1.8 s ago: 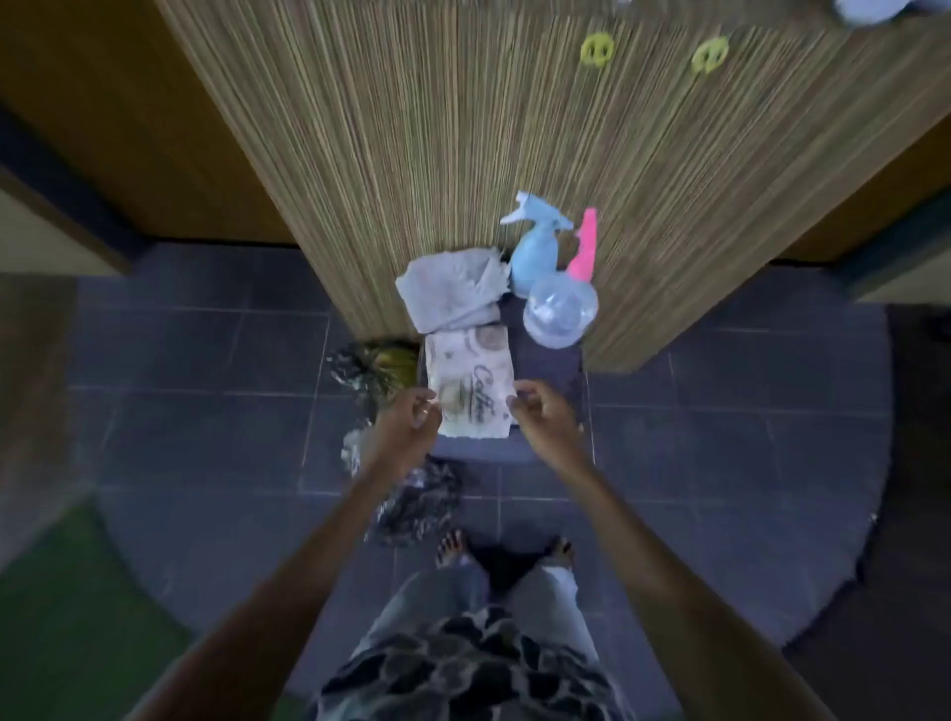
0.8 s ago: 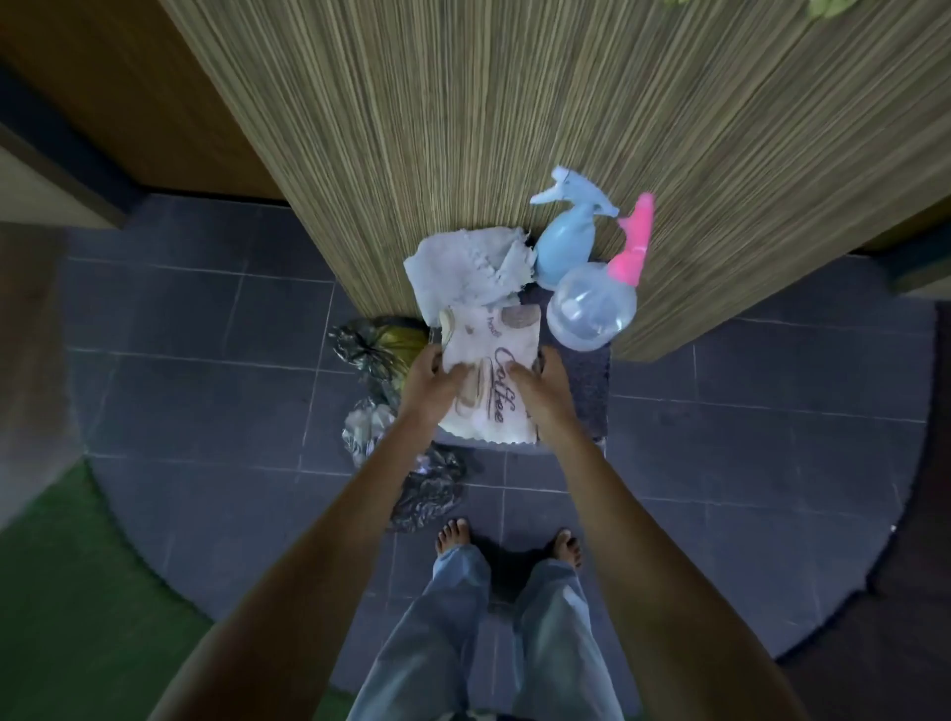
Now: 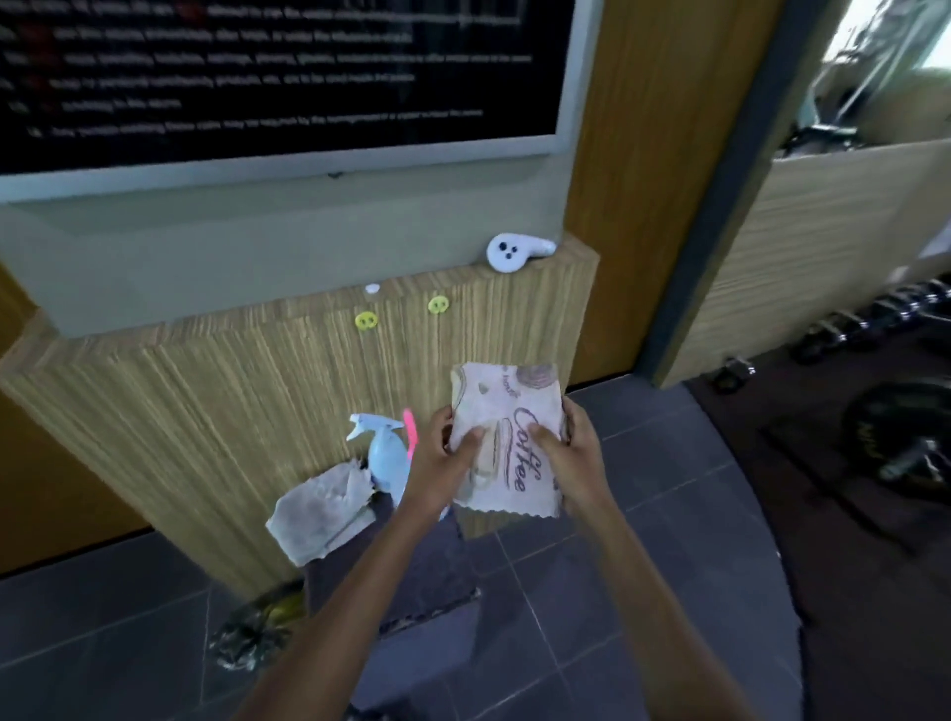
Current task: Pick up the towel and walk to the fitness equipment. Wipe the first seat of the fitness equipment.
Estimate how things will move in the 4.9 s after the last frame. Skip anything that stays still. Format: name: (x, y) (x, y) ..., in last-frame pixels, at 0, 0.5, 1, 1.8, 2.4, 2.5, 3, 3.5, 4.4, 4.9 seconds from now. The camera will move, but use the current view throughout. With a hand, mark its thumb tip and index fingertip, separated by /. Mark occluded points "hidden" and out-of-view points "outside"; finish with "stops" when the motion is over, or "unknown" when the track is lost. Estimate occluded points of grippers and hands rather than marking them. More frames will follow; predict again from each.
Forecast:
white towel with Coffee print: (507, 439) (935, 586) outside outside outside outside outside outside outside outside
left hand: (481, 428)/(470, 417) (827, 525)/(820, 511) outside outside outside outside outside outside outside outside
right hand: (529, 424)/(545, 399) outside outside outside outside outside outside outside outside outside

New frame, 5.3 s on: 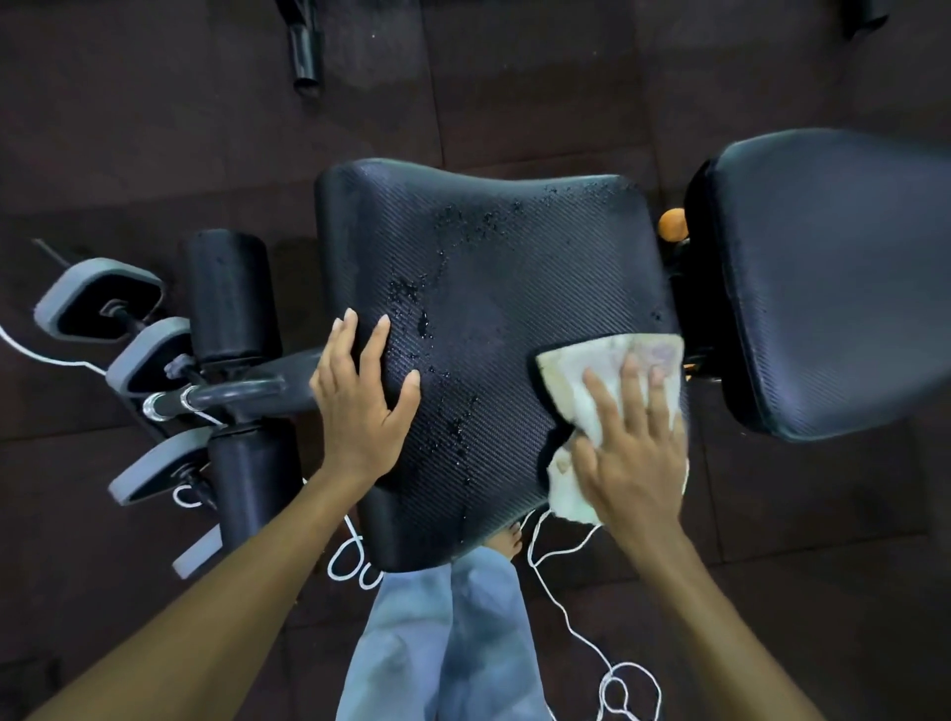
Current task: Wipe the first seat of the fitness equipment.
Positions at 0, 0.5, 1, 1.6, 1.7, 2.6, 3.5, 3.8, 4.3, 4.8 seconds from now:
white towel with Coffee print: (615, 424) (595, 432) (568, 388) (585, 324) (616, 294) (487, 261) (437, 189) (437, 259) (379, 318) (381, 322)
left hand: (413, 369)/(380, 318) (401, 372)/(380, 321) (401, 372)/(380, 321) (401, 372)/(380, 321) (401, 375)/(380, 322) (401, 376)/(377, 320) (399, 375)/(347, 323) (397, 377)/(343, 330) (369, 446)/(333, 414) (367, 454)/(334, 421)
right hand: (575, 435)/(588, 374) (556, 448)/(566, 379) (529, 405)/(535, 337) (557, 334)/(544, 288) (593, 292)/(597, 248) (440, 260)/(444, 214) (385, 161)/(390, 120) (404, 285)/(387, 248) (347, 352)/(324, 323) (352, 349)/(329, 315)

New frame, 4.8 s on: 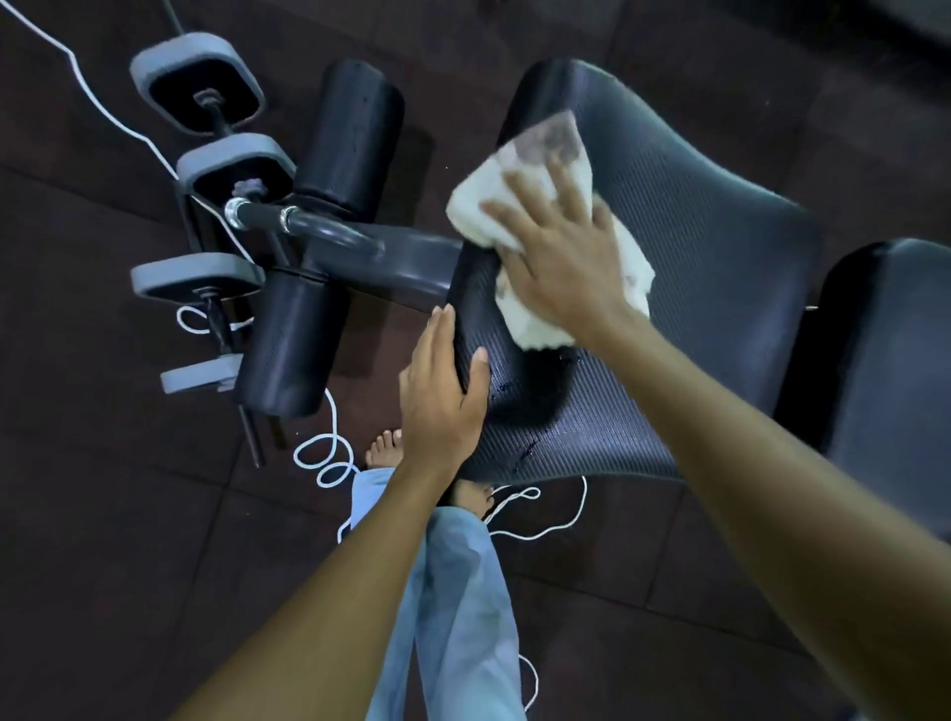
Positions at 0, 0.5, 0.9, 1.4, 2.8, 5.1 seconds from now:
white towel with Coffee print: (548, 232) (533, 263) (547, 247) (625, 316) (491, 429) (516, 407)
left hand: (479, 349)/(446, 305) (439, 387)/(433, 347) (439, 398)/(428, 357) (438, 404)/(421, 368) (533, 218)/(559, 165) (534, 214)/(564, 163)
right hand: (510, 242)/(497, 201) (484, 273)/(474, 231) (499, 240)/(504, 199) (584, 297)/(589, 257) (451, 428)/(455, 379) (530, 360)/(580, 363)

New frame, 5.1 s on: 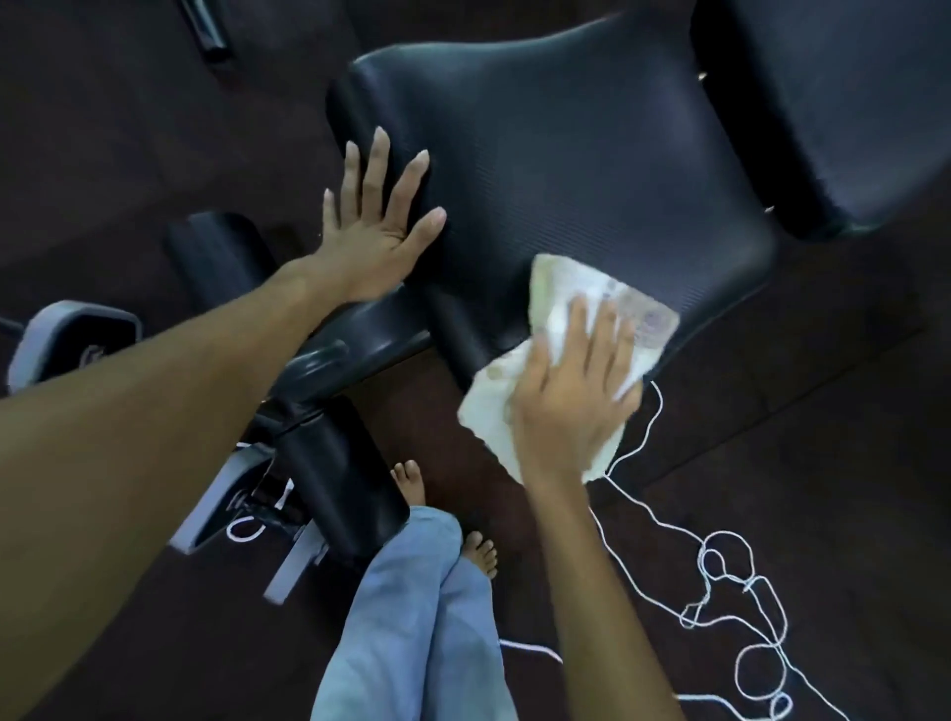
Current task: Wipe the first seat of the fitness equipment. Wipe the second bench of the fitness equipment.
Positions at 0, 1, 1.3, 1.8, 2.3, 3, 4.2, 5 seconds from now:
white towel with Coffee print: (565, 372) (710, 234) (640, 94) (525, 106) (437, 112) (249, 538) hidden hidden
left hand: (439, 215)/(422, 154) (442, 215)/(399, 168) (437, 218)/(386, 183) (475, 308)/(416, 290) (504, 393)/(446, 378) outside unknown
right hand: (543, 327)/(580, 293) (683, 225)/(686, 182) (584, 68)/(602, 29) (452, 89)/(466, 26) (383, 124)/(361, 77) (133, 604)/(157, 508) unknown

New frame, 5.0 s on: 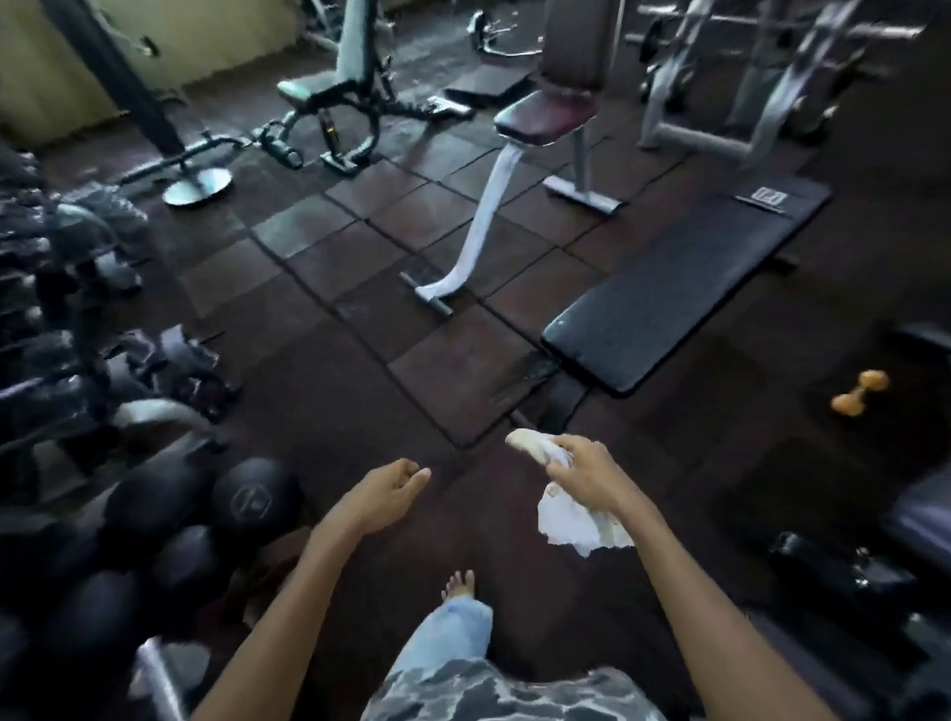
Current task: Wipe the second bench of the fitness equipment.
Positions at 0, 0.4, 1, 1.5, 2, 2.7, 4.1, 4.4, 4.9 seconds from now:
white towel with Coffee print: (574, 495) (650, 405) (706, 340) (638, 334) (648, 318) (617, 352) (607, 335) (627, 316) (604, 316)
left hand: (427, 473)/(416, 472) (552, 350)/(544, 358) (617, 348)/(617, 360) (565, 350)/(548, 343) (567, 351)/(548, 341) (558, 345)/(542, 333) (558, 346)/(542, 333) (573, 357)/(549, 354) (593, 367)/(574, 375)
right hand: (554, 471)/(540, 456) (639, 375)/(646, 360) (688, 331)/(677, 325) (618, 337)/(616, 325) (632, 317)/(634, 305) (603, 361)/(592, 345) (587, 336)/(584, 324) (610, 315)/(608, 306) (593, 323)/(582, 315)

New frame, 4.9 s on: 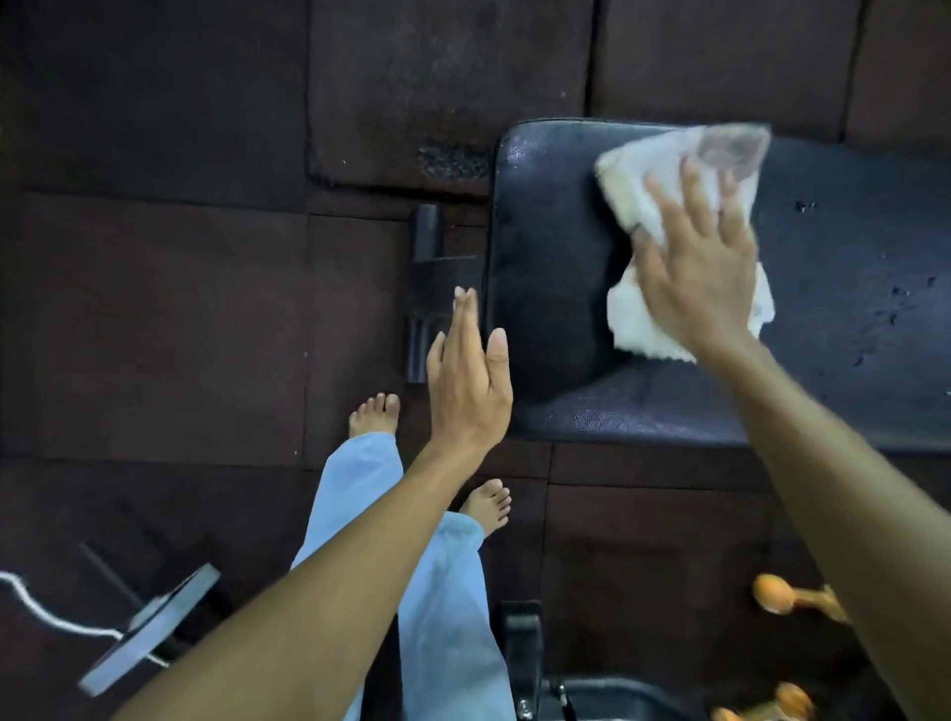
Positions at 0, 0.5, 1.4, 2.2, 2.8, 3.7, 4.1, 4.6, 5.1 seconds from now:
white towel with Coffee print: (687, 242) (639, 180) (620, 204) (625, 388) (782, 384) outside (891, 305) (861, 282) (829, 297)
left hand: (496, 332)/(469, 291) (509, 389)/(472, 329) (506, 419)/(466, 361) (524, 208)/(527, 151) (529, 213)/(526, 149) (688, 265)/(686, 203) (685, 266)/(678, 199) (682, 266)/(671, 196) (676, 263)/(653, 191)
right hand: (643, 231)/(656, 181) (593, 181)/(587, 129) (572, 213)/(565, 164) (577, 401)/(573, 345) (747, 362)/(769, 322) (907, 337)/(931, 290) (843, 312)/(851, 260) (811, 288)/(825, 235) (780, 307)/(784, 258)

